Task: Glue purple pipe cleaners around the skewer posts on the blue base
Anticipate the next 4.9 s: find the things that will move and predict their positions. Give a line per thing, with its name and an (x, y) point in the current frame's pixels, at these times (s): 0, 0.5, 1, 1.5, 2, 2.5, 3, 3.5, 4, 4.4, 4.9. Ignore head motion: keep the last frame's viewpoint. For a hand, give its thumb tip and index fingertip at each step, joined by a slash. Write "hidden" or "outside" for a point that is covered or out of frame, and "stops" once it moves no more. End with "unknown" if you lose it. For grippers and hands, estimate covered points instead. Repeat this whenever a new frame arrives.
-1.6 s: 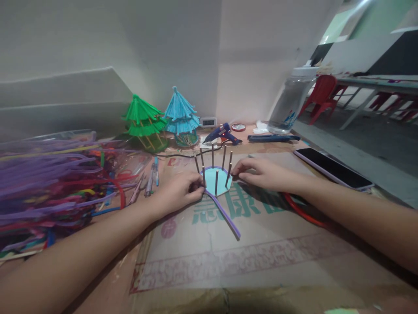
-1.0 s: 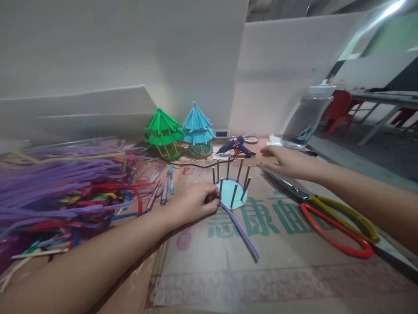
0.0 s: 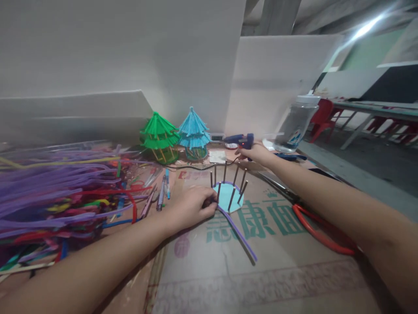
blue hot glue gun: (242, 140) (300, 198) (280, 215) (273, 213) (272, 213) (275, 212) (277, 212) (278, 212) (277, 213) (281, 198) (243, 147)
purple pipe cleaner: (232, 225) (228, 225) (229, 226) (229, 225) (230, 228) (234, 221) (238, 219) (238, 219) (238, 221) (232, 221) (230, 223)
left hand: (214, 205)/(215, 207) (211, 204)/(216, 205) (211, 196)/(208, 203) (210, 194)/(205, 203) (215, 205)/(215, 205) (215, 201)/(212, 204) (217, 200)/(213, 204) (217, 200)/(213, 204) (217, 200)/(213, 205) (215, 200)/(212, 203) (215, 203)/(211, 206)
right hand: (238, 151)/(237, 153) (276, 200)/(270, 196) (273, 230)/(270, 220) (265, 226)/(267, 217) (265, 225)/(266, 218) (266, 224)/(269, 216) (264, 222)/(270, 214) (266, 223)/(272, 215) (265, 222)/(272, 215) (268, 207)/(272, 204) (239, 155)/(245, 157)

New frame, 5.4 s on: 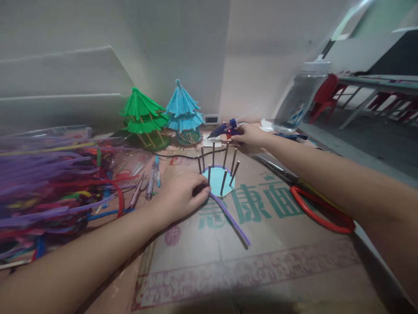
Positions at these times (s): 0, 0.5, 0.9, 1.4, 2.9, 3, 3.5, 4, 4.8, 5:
blue base with skewer posts: (218, 181) (218, 180) (218, 180) (219, 181) (218, 180) (218, 181) (219, 179) (217, 177) (210, 172) (210, 177)
purple pipe cleaner: (224, 208) (224, 209) (220, 201) (224, 213) (222, 198) (222, 198) (223, 194) (223, 191) (218, 185) (216, 191)
left hand: (207, 189)/(206, 192) (209, 189)/(208, 190) (209, 189)/(209, 191) (209, 189)/(207, 191) (208, 189)/(207, 192) (208, 189)/(207, 192) (208, 189)/(206, 192) (208, 189)/(208, 189) (205, 179)/(193, 152) (207, 182)/(201, 157)
right hand: (230, 139)/(232, 137) (248, 155)/(259, 161) (238, 225)/(235, 216) (237, 223)/(234, 209) (242, 207)/(230, 202) (242, 201)/(234, 200) (239, 187)/(238, 189) (238, 183)/(229, 170) (232, 181)/(223, 168) (231, 184)/(224, 173)

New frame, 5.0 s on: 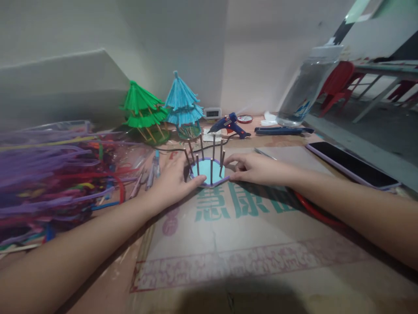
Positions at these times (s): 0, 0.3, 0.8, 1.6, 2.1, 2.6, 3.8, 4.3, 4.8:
left hand: (205, 175)/(199, 151) (207, 179)/(203, 154) (210, 191)/(207, 161) (122, 123)/(112, 121) (119, 124)/(116, 122) (122, 133)/(120, 128) (125, 134)/(122, 128) (124, 135)/(122, 130) (125, 140)/(124, 135)

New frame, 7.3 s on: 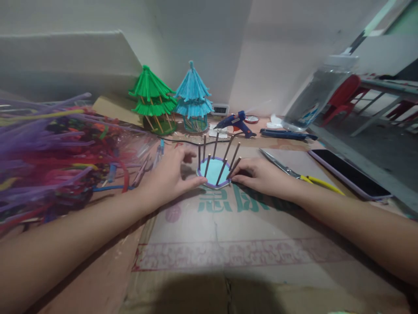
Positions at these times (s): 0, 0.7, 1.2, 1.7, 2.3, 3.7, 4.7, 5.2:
purple pipe cleaner: (218, 186) (219, 185) (223, 187) (223, 185) (220, 188) (226, 191) (217, 191) (213, 193)
left hand: (205, 179)/(199, 162) (209, 186)/(211, 185) (210, 185)/(211, 184) (209, 184)/(210, 185) (207, 187)/(208, 189) (204, 186)/(212, 187) (197, 172)/(197, 173) (196, 168)/(197, 164)
right hand: (231, 178)/(230, 180) (229, 181)/(228, 182) (240, 220)/(272, 220) (239, 217)/(262, 219) (227, 192)/(231, 191) (243, 172)/(237, 167) (240, 163)/(234, 159) (240, 165)/(238, 164)

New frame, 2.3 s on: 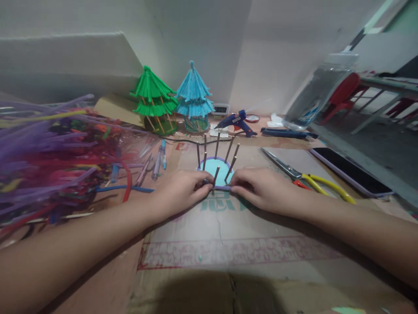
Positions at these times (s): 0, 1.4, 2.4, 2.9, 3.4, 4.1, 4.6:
blue base with skewer posts: (215, 172) (220, 173) (221, 172) (219, 173) (220, 172) (223, 176) (224, 172)
purple pipe cleaner: (222, 188) (229, 190) (220, 191) (215, 192) (218, 191) (226, 196) (230, 193)
left hand: (209, 186)/(210, 189) (207, 186)/(214, 186) (200, 171)/(200, 173) (198, 167)/(199, 164) (197, 172)/(202, 165) (207, 183)/(210, 150) (208, 179)/(208, 143)
right hand: (230, 191)/(234, 190) (245, 172)/(239, 166) (242, 162)/(236, 159) (242, 164)/(240, 164) (242, 167)/(239, 164) (242, 164)/(243, 160) (243, 160)/(240, 156)

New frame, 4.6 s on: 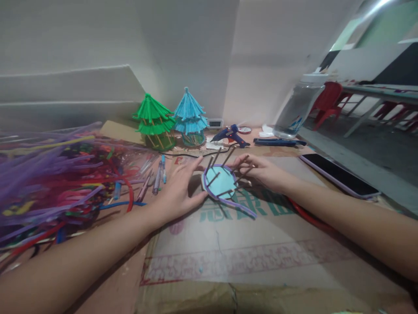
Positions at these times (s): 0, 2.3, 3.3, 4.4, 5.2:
blue hot glue gun: (229, 134) (278, 178) (257, 191) (256, 192) (270, 148)
blue base with skewer posts: (219, 182) (212, 179) stops
purple pipe cleaner: (226, 202) (219, 196) (221, 195) (222, 194) (220, 198)
left hand: (206, 191)/(204, 157) (205, 192)/(203, 192) stops
right hand: (236, 170)/(234, 167) (261, 190)/(264, 185) (244, 201)/(255, 194) (244, 202)/(256, 196) (269, 152)/(260, 159)

